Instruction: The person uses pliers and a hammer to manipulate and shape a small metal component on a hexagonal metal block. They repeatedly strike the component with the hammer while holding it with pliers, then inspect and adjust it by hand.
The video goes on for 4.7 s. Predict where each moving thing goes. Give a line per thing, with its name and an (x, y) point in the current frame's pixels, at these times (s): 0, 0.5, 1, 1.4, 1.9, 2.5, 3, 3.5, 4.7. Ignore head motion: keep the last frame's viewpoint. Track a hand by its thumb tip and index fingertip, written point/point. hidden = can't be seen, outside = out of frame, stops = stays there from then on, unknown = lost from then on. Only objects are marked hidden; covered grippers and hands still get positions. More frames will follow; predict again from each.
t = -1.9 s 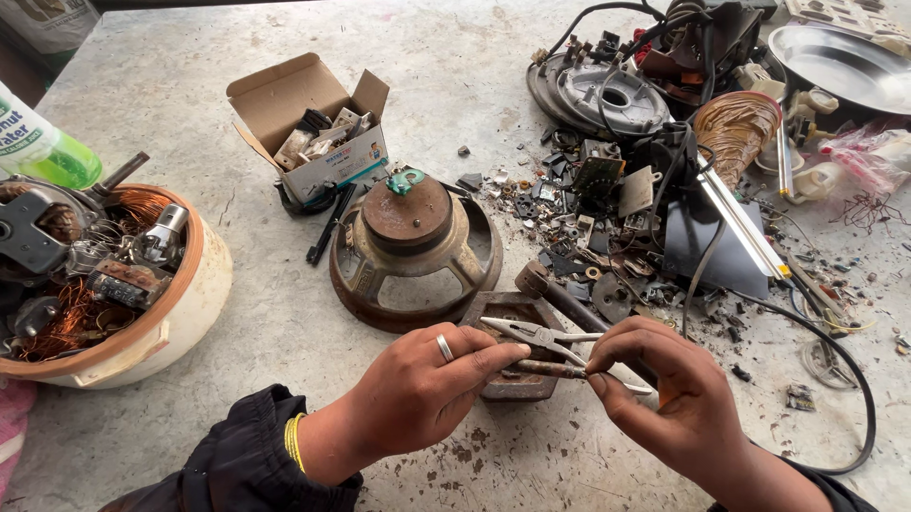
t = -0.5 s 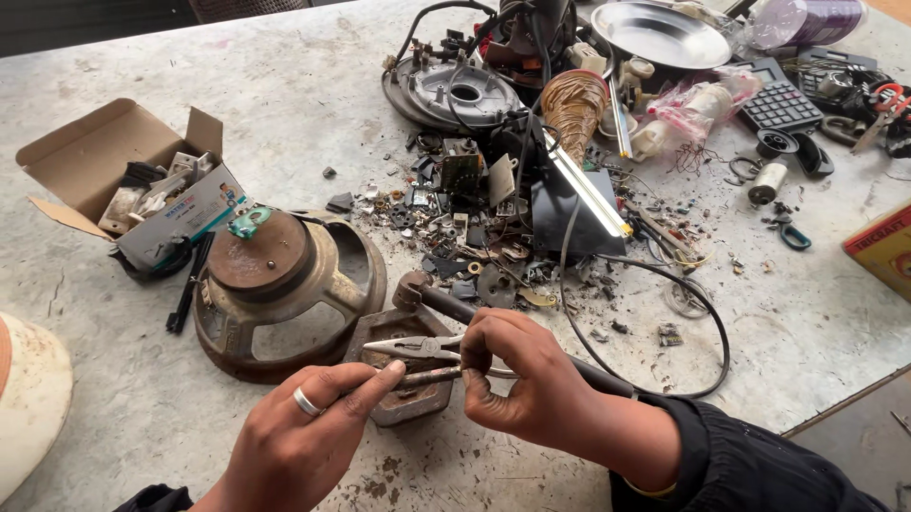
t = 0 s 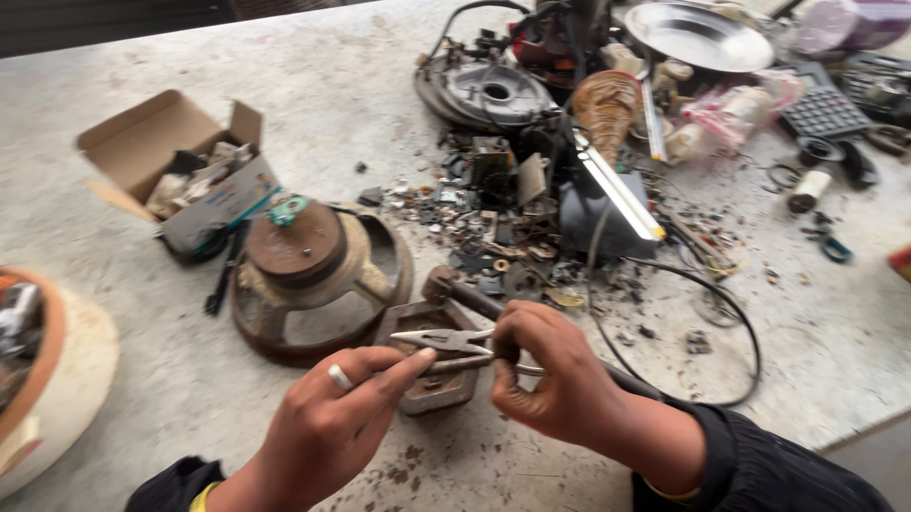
metal needle-nose pliers: (460, 341) (476, 339) (480, 337) (480, 336) (477, 336) (487, 338) (494, 341) (514, 342) (519, 357)
small thin metal rod: (455, 364) (470, 358) (476, 354) (474, 355) (477, 353) (442, 347) (420, 327) (423, 320) (462, 351)
left hand: (397, 391)/(424, 353) (413, 377)/(436, 344) (408, 379)/(442, 345) (411, 380)/(441, 348) (417, 390)/(447, 348) (401, 357)/(417, 331) (380, 337)/(400, 309) (388, 329)/(406, 308) (441, 372)/(454, 345)
right hand: (500, 370)/(504, 351) (514, 362)/(510, 343) (520, 358)/(512, 343) (519, 359)/(512, 346) (519, 357)/(524, 344) (520, 356)/(506, 327) (523, 345)/(508, 317) (529, 358)/(520, 332) (542, 373)/(507, 372)

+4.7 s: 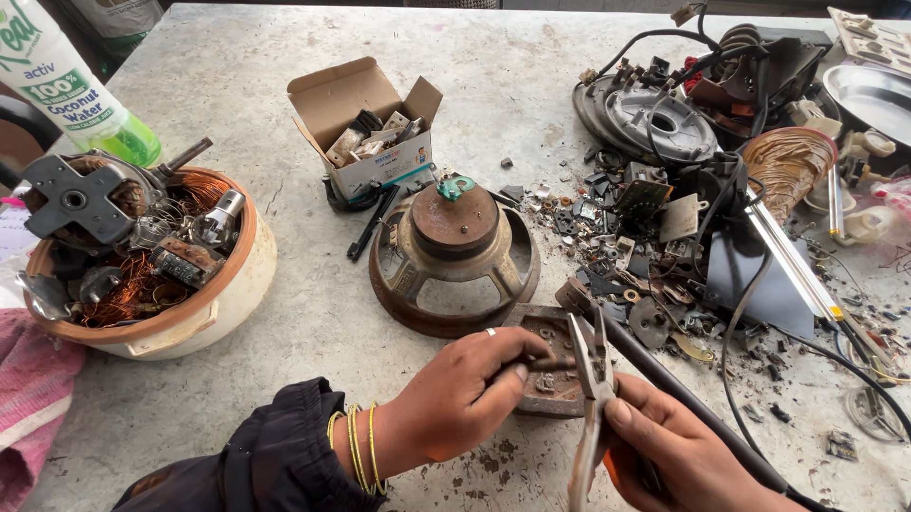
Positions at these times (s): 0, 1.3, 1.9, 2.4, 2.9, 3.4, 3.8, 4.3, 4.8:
metal needle-nose pliers: (596, 391) (615, 341) (603, 350) (623, 367) (624, 395) (625, 371) (618, 368) (639, 365) (618, 380)
small thin metal rod: (548, 366) (551, 313) (555, 322) (575, 355) (563, 325) (563, 362) (567, 361) (583, 371) (583, 376)
left hand: (523, 378)/(541, 357) (532, 339)/(551, 313) (539, 351)/(555, 317) (574, 401)/(568, 350) (548, 362)/(549, 348) (542, 377)/(549, 357) (541, 379)/(549, 353) (559, 387)/(564, 388) (563, 388)/(569, 420)
right hand: (619, 415)/(578, 401) (672, 428)/(626, 386) (625, 400)/(627, 375) (619, 375)/(631, 351) (623, 406)/(621, 401) (618, 396)/(600, 380) (610, 394)/(609, 386) (632, 387)/(626, 381) (614, 395)/(615, 340)

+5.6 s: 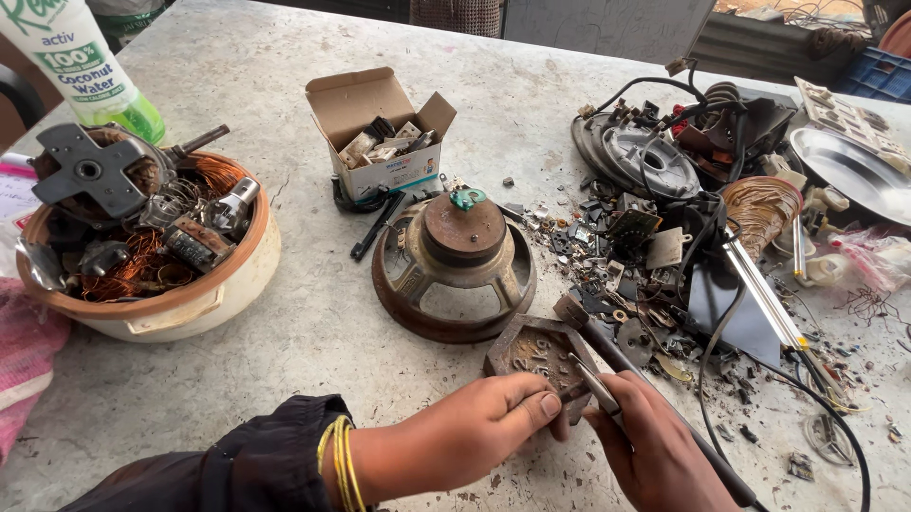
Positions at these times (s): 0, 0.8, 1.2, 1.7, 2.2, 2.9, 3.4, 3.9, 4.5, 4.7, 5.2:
metal needle-nose pliers: (602, 394) (607, 396) (619, 378) (658, 348) (665, 354) stops
claw hammer with dark handle: (609, 350) (609, 350) (609, 350) (609, 350) (611, 341) (613, 358) (653, 333) (667, 333) (616, 359) (633, 342) (697, 325)
small thin metal rod: (572, 394) (566, 392) (563, 372) (527, 350) (503, 357) (513, 353) (514, 357) (508, 363) (506, 359) (510, 359) (515, 354)
left hand: (557, 406)/(556, 435) (552, 418)/(525, 407) (541, 390)/(539, 369) (485, 371)/(510, 334) (461, 366)/(479, 347) (457, 358)/(494, 346) (448, 363)/(489, 349) (447, 366)/(483, 361) (451, 368)/(480, 352) (461, 367)/(486, 354) (473, 361)/(494, 353)
right hand: (590, 417)/(596, 381) (585, 430)/(582, 424) (601, 409)/(579, 396) (659, 374)/(668, 338) (614, 385)/(618, 336) (659, 419)/(650, 362) (660, 413)/(653, 346) (653, 420)/(648, 357) (626, 438)/(610, 366) (642, 431)/(638, 363) (674, 407)/(676, 341)

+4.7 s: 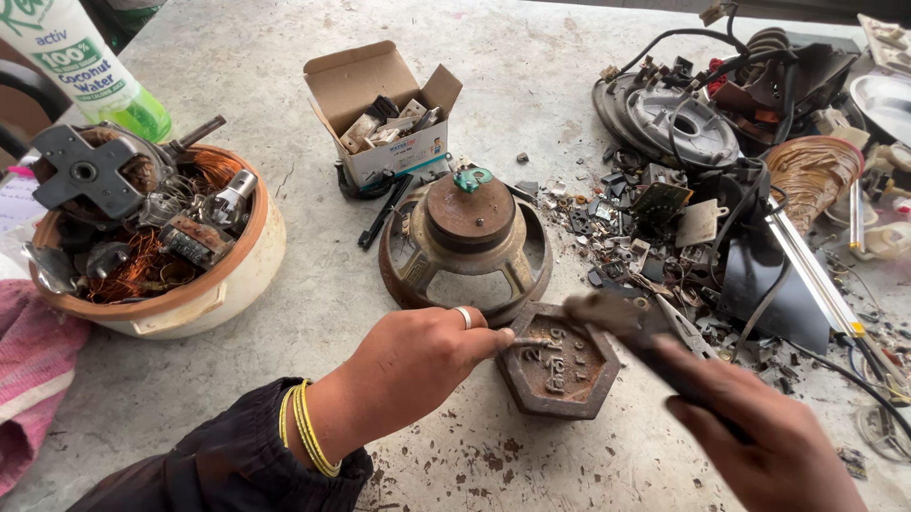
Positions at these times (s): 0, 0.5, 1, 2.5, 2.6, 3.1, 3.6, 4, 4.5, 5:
claw hammer with dark handle: (643, 346) (739, 313) (624, 360) (718, 329) (758, 336) (658, 328) (746, 335) (799, 293) (678, 292) (631, 328)
small thin metal rod: (530, 343) (535, 338) (527, 341) (523, 342) (522, 342) (497, 332) (503, 328) (504, 327) (453, 282) (502, 365)
left hand: (479, 351)/(505, 338) (491, 345)/(513, 336) (473, 350)/(503, 347) (457, 341)/(494, 332) (454, 342)/(492, 331) (447, 338)/(473, 316) (451, 338)/(478, 320) (454, 336)/(479, 318) (454, 294)/(454, 273) (474, 371)/(483, 341)
right hand: (673, 413)/(669, 344) (708, 389)/(711, 319) (661, 415)/(652, 346) (692, 408)/(687, 337) (705, 418)/(694, 352) (670, 395)/(673, 332) (657, 393)/(660, 341) (667, 388)/(672, 319) (685, 358)/(703, 288) (643, 384)/(657, 306)

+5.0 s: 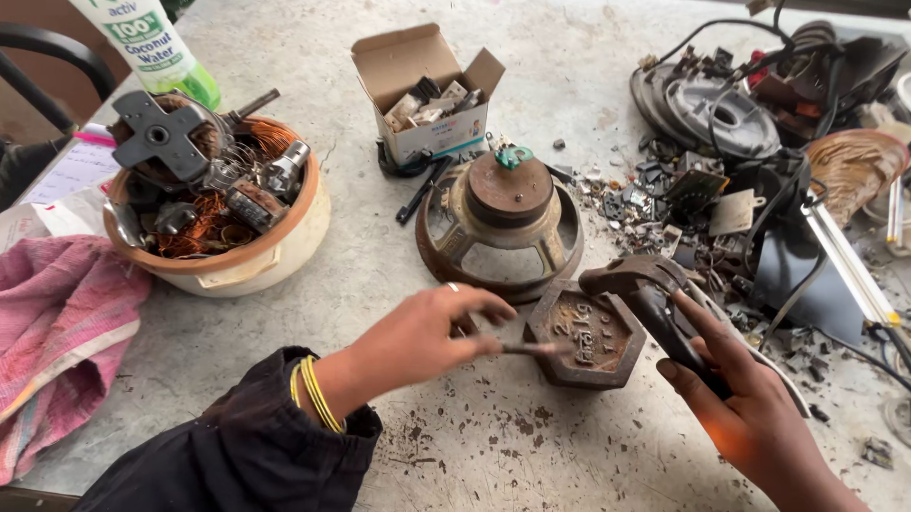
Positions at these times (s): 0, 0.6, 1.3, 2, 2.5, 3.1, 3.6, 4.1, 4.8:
claw hammer with dark handle: (658, 316) (632, 343) (625, 348) (591, 360) (657, 322) (593, 323) (674, 314) (620, 317) (665, 284)
small thin metal rod: (524, 348) (538, 370) (530, 359) (511, 311) (523, 323) (534, 312) (549, 304) (545, 302) (553, 337)
left hand: (496, 353)/(506, 324) (513, 374)/(522, 353) (506, 363)/(523, 355) (460, 337)/(495, 301) (456, 335)/(498, 307) (494, 316)/(516, 287) (504, 323)/(531, 283) (503, 321)/(532, 281) (519, 347)/(529, 323)
right hand: (663, 375)/(681, 299) (648, 404)/(655, 318) (636, 404)/(645, 327) (612, 411)/(607, 331) (637, 381)/(652, 311) (614, 380)/(607, 299) (671, 373)/(682, 305) (658, 379)/(649, 327) (670, 334)/(687, 272)

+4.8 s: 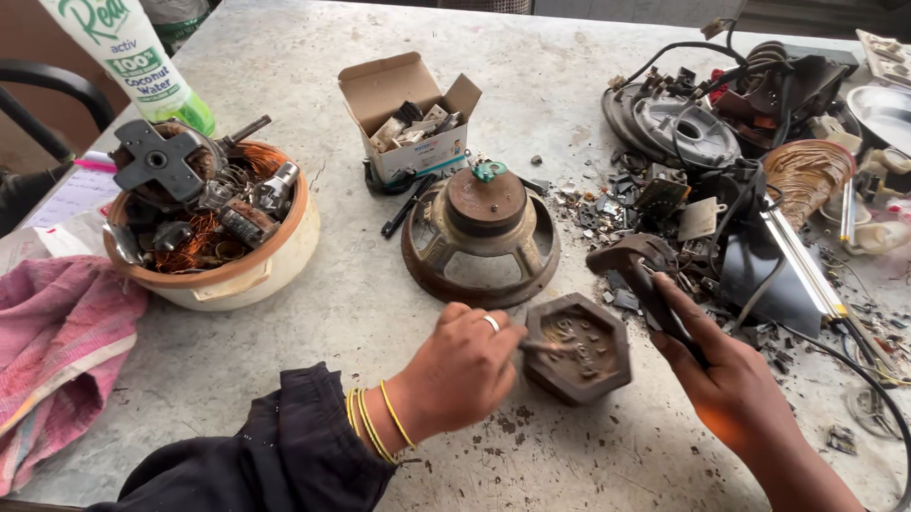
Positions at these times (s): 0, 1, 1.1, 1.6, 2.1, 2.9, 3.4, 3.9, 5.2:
claw hammer with dark handle: (648, 292) (674, 293) (644, 321) (686, 292) outside (682, 276) (623, 289) (622, 307) (615, 306)
small thin metal rod: (541, 346) (545, 305) (546, 306) (550, 310) (550, 313) (542, 306) (531, 330) (517, 341) (521, 331)
left hand: (508, 357)/(517, 333) (499, 308)/(525, 294) (501, 308)/(526, 293) (511, 310)/(526, 292) (510, 311)/(518, 305) (500, 307)/(520, 295) (511, 337)/(533, 315) (501, 360)/(518, 337) (499, 345)/(509, 321)
right hand: (654, 340)/(667, 279) (663, 375)/(666, 310) (682, 372)/(686, 309) (743, 371)/(728, 334) (834, 384)/(824, 328) (699, 345)/(699, 279) (663, 335)/(645, 290) (650, 355)/(639, 307) (637, 351)/(626, 301)

